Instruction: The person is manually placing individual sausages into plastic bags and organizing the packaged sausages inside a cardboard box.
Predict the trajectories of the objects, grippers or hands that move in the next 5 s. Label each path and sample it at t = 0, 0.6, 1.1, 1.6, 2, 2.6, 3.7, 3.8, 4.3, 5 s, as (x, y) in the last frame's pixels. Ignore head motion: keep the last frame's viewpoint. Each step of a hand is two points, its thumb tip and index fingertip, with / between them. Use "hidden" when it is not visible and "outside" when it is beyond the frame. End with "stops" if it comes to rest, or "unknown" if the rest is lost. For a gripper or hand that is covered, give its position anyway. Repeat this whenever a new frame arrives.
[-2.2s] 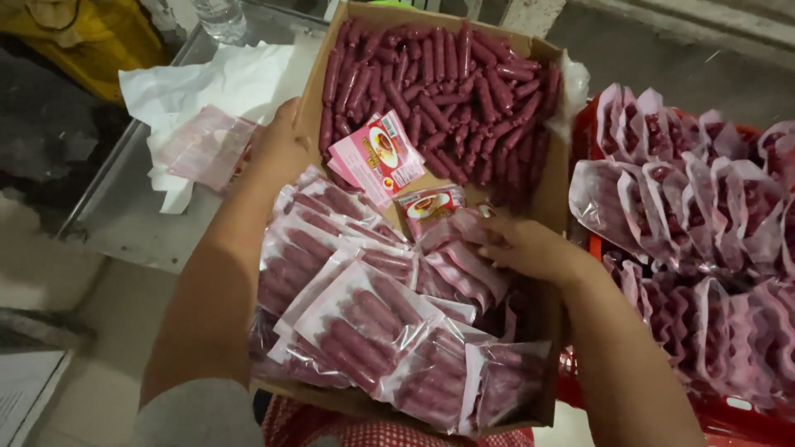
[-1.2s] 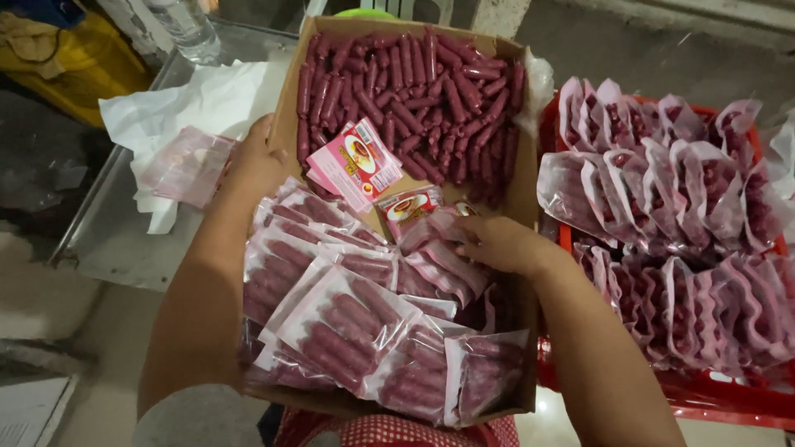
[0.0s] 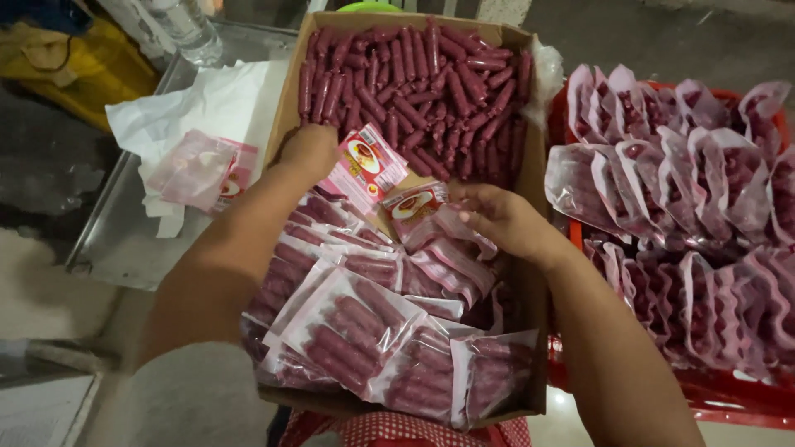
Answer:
pink printed plastic bag with clear back: (369, 165) (409, 78) (502, 130) (535, 183) (525, 179) (503, 191) (505, 189) (500, 192) (498, 201) (522, 212)
handful of small red sausages: hidden hidden hidden hidden hidden hidden (358, 103) (354, 98) (476, 168) (486, 181)
left hand: (339, 152)/(332, 151) (378, 93)/(379, 82) (466, 154)/(434, 112) (533, 171)/(528, 159) (452, 105)/(443, 95) (371, 94)/(338, 67) (354, 114)/(351, 88) (348, 104)/(343, 79) (490, 125)/(484, 110) (537, 170)/(527, 167)
right hand: (456, 217)/(448, 194) (466, 197)/(451, 187) (523, 143)/(521, 145) (542, 146)/(535, 173) (547, 157)/(548, 144) (526, 170)/(517, 154) (510, 166)/(503, 148) (507, 169)/(501, 149) (506, 172)/(495, 154) (514, 157)/(500, 166)

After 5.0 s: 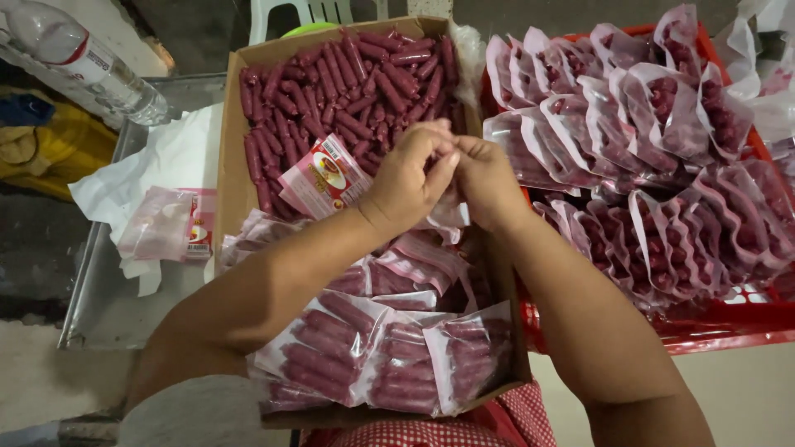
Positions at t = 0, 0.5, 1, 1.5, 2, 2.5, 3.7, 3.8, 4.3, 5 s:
pink printed plastic bag with clear back: (448, 196) (434, 171) (425, 178) (431, 174) (435, 178) (439, 177) (430, 169) (418, 158) (412, 134) (412, 141)
handful of small red sausages: (421, 173) (431, 180) (423, 184) (430, 184) (432, 181) (438, 178) (426, 184) (418, 172) (410, 157) (413, 155)
handful of small red sausages: hidden hidden hidden hidden (400, 150) (389, 194) (427, 166) (421, 152) (414, 132) (420, 129)
left hand: (457, 152)/(448, 152) (302, 110)/(302, 104) (298, 132)/(292, 126) (308, 129)/(296, 117) (402, 160)/(395, 132) (412, 158)/(414, 143) (408, 172)/(414, 173) (398, 159)/(406, 155) (385, 119)/(392, 89) (358, 163)/(378, 114)
right hand: (443, 144)/(434, 155) (450, 141)/(438, 137) (444, 147)/(433, 141) (445, 149)/(435, 143) (450, 145)/(439, 140) (453, 143)/(441, 138) (458, 132)/(456, 100) (457, 129)/(472, 92) (434, 187)/(408, 147) (441, 161)/(425, 136)

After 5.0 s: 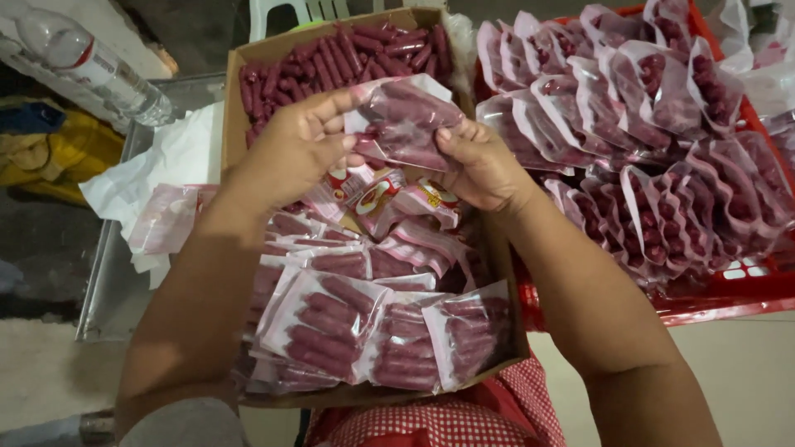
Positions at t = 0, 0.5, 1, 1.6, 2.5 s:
pink printed plastic bag with clear back: (404, 122) (417, 135) (427, 134) (423, 145) (425, 138)
handful of small red sausages: (405, 135) (416, 154) (424, 152) (422, 165) (423, 167)
handful of small red sausages: (411, 109) (418, 128) stops
left hand: (352, 145)/(370, 97) (387, 139)/(398, 102) (400, 156)/(400, 130) (403, 135)/(402, 108) (375, 81)/(384, 70)
right hand: (433, 140)/(417, 117) (430, 175)/(403, 128) (439, 143)/(417, 112) (444, 126)/(431, 122) (441, 121)/(433, 118)

